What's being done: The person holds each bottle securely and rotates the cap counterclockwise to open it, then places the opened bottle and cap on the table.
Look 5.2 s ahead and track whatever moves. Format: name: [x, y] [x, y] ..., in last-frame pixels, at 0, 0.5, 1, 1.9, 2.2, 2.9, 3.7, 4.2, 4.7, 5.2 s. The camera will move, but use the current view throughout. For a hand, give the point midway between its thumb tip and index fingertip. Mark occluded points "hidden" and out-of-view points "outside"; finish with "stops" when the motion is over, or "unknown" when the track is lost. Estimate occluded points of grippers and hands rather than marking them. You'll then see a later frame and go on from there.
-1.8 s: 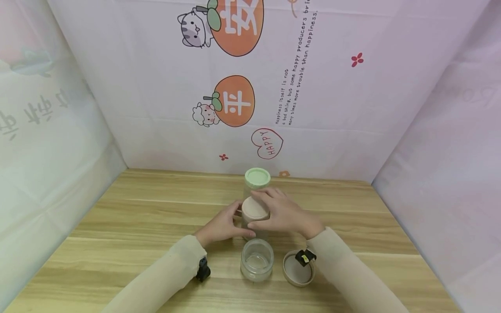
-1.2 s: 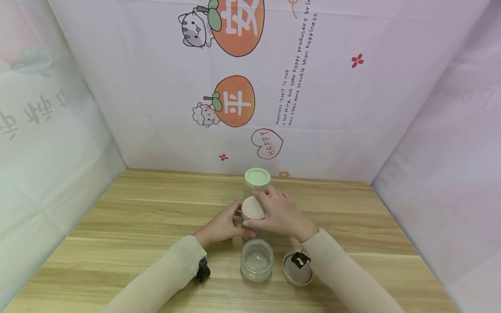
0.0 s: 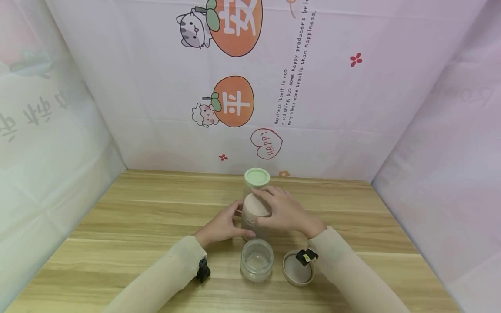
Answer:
beige jar lid: [257, 205] [263, 202] [271, 203] [291, 212] [291, 220] [293, 230] stops
left hand: [257, 218] [257, 218] [257, 218] [257, 219] [257, 219] [258, 219] [257, 218] [249, 207] [250, 185] [258, 182]
right hand: [259, 204] [264, 200] [271, 202] [291, 209] [294, 216] [297, 228] [300, 232] [299, 228] [299, 222] [300, 219]

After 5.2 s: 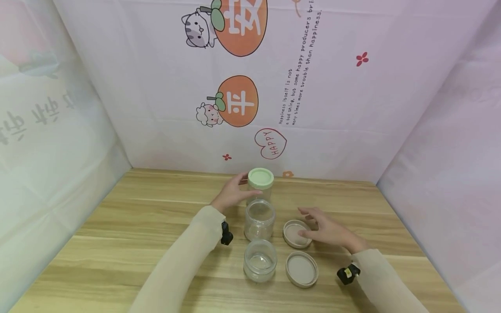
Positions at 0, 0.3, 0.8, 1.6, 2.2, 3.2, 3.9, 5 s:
right hand: [304, 220] [302, 213] [285, 185] [262, 178] [261, 178] [258, 178] [259, 174] [263, 178]

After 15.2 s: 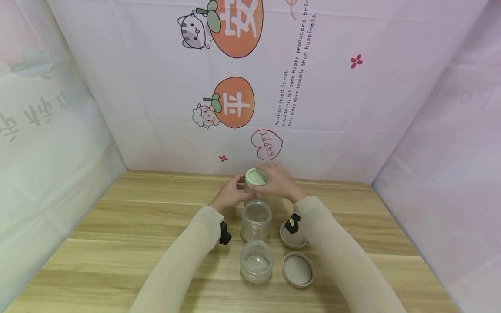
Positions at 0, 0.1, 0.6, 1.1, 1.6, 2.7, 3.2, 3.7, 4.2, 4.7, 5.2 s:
light green jar lid: [257, 177] [257, 177] [257, 177] [257, 177] [257, 177] [259, 174] [267, 172] [279, 176] [287, 184] [289, 193] [289, 200]
right hand: [259, 177] [259, 177] [261, 178] [256, 178] [257, 178] [260, 175] [267, 171] [280, 175] [286, 183] [293, 193] [292, 198]

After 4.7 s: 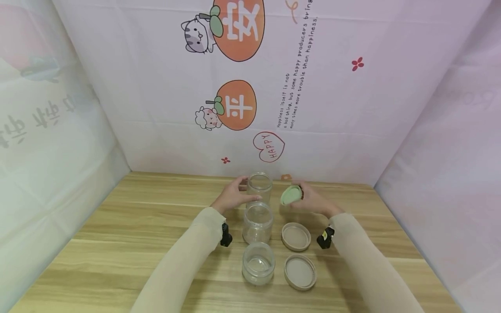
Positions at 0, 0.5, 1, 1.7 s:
light green jar lid: [291, 195] [291, 202] [292, 207] [293, 209]
right hand: [294, 194] [294, 200] [296, 207] [299, 209]

